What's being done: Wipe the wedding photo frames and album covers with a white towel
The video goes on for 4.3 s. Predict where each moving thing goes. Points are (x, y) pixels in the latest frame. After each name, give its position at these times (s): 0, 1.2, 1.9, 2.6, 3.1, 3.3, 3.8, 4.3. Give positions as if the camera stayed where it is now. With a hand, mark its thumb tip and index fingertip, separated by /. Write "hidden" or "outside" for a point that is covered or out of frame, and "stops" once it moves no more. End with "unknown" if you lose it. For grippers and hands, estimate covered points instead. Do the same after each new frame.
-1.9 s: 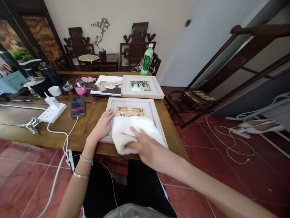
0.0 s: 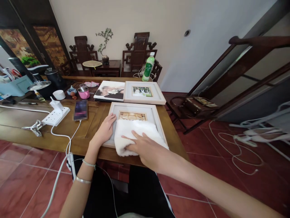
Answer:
white towel: (137, 136) (174, 135) (125, 105) (172, 131) (162, 112) (162, 116) (163, 138) (158, 121)
right hand: (147, 154)/(122, 151) (178, 153)/(156, 152) (123, 114)/(115, 113) (174, 148)/(154, 144) (160, 123)/(147, 118) (159, 126)/(146, 121) (164, 155)/(144, 148) (155, 134)/(142, 128)

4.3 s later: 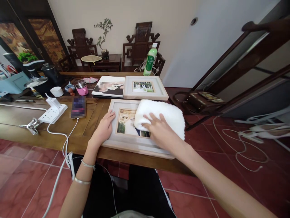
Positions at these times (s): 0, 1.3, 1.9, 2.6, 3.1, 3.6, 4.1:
white towel: (159, 118) (154, 134) (154, 117) (151, 104) (150, 146) (150, 103) (151, 146)
right hand: (155, 131)/(142, 125) (163, 155)/(138, 149) (150, 131)/(137, 126) (147, 115)/(137, 109) (168, 167)/(137, 163) (151, 113)/(137, 110) (161, 167)/(132, 163)

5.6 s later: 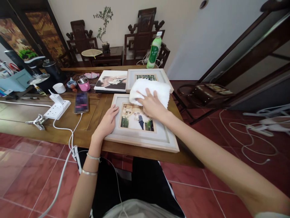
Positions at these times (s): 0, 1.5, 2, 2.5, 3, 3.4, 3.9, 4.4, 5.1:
white towel: (150, 93) (144, 124) (160, 100) (142, 97) (180, 131) (169, 113) (168, 120) (163, 109) (166, 136)
left hand: (116, 116)/(121, 110) (118, 113)/(118, 105) (114, 117)/(123, 108) (113, 118)/(123, 112) (114, 116)/(122, 110) stops
right hand: (146, 106)/(135, 101) (147, 141)/(130, 141) (164, 113)/(147, 107) (141, 107)/(131, 106) (187, 151)/(158, 145) (167, 127)/(151, 118) (166, 134)/(149, 127) (159, 122)/(147, 115) (173, 157)/(144, 150)

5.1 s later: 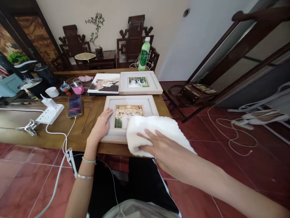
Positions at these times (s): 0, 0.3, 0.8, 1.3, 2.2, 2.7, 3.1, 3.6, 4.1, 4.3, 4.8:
white towel: (155, 135) (151, 105) (155, 127) (151, 100) (149, 110) (150, 113) (141, 123) (143, 102) (138, 122) (138, 95) (143, 124)
right hand: (162, 154)/(137, 149) (150, 117)/(137, 112) (156, 143)/(136, 140) (150, 112)/(139, 103) (153, 122)/(136, 114) (153, 124)/(136, 122) (150, 138)/(128, 132) (144, 114)/(130, 110) (154, 137)/(129, 131) (150, 108)/(133, 101) (153, 136)/(130, 134)

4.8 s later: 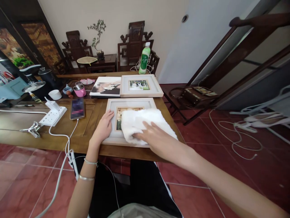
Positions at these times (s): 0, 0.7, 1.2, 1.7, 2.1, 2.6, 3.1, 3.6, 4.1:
white towel: (145, 126) (141, 101) (138, 137) (138, 102) (136, 138) (133, 104) (141, 124) (159, 110) (123, 101)
left hand: (110, 120)/(117, 113) (111, 120)/(117, 114) (110, 120)/(117, 114) (111, 120)/(117, 114) (110, 121)/(117, 114) (113, 117)/(113, 106) (114, 118)/(116, 111) (111, 122)/(118, 115) (109, 121)/(120, 115)
right hand: (155, 138)/(132, 136) (143, 113)/(129, 109) (155, 153)/(127, 153) (141, 114)/(127, 113) (151, 153)/(124, 156) (134, 116)/(119, 113) (147, 141)/(128, 140) (170, 120)/(150, 119) (123, 109)/(114, 109)

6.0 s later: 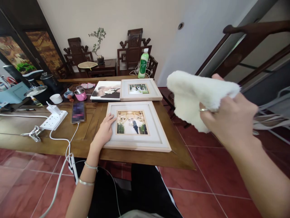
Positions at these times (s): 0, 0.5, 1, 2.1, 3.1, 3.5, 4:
white towel: (199, 98) (147, 103) (158, 128) (152, 108) (173, 128) (154, 135) (167, 129)
right hand: (204, 105)/(196, 101) (160, 115)/(150, 113) (167, 146)/(146, 140) (150, 119)/(138, 113) (171, 142)/(154, 139) (151, 151)/(135, 149) (171, 148)/(154, 146)

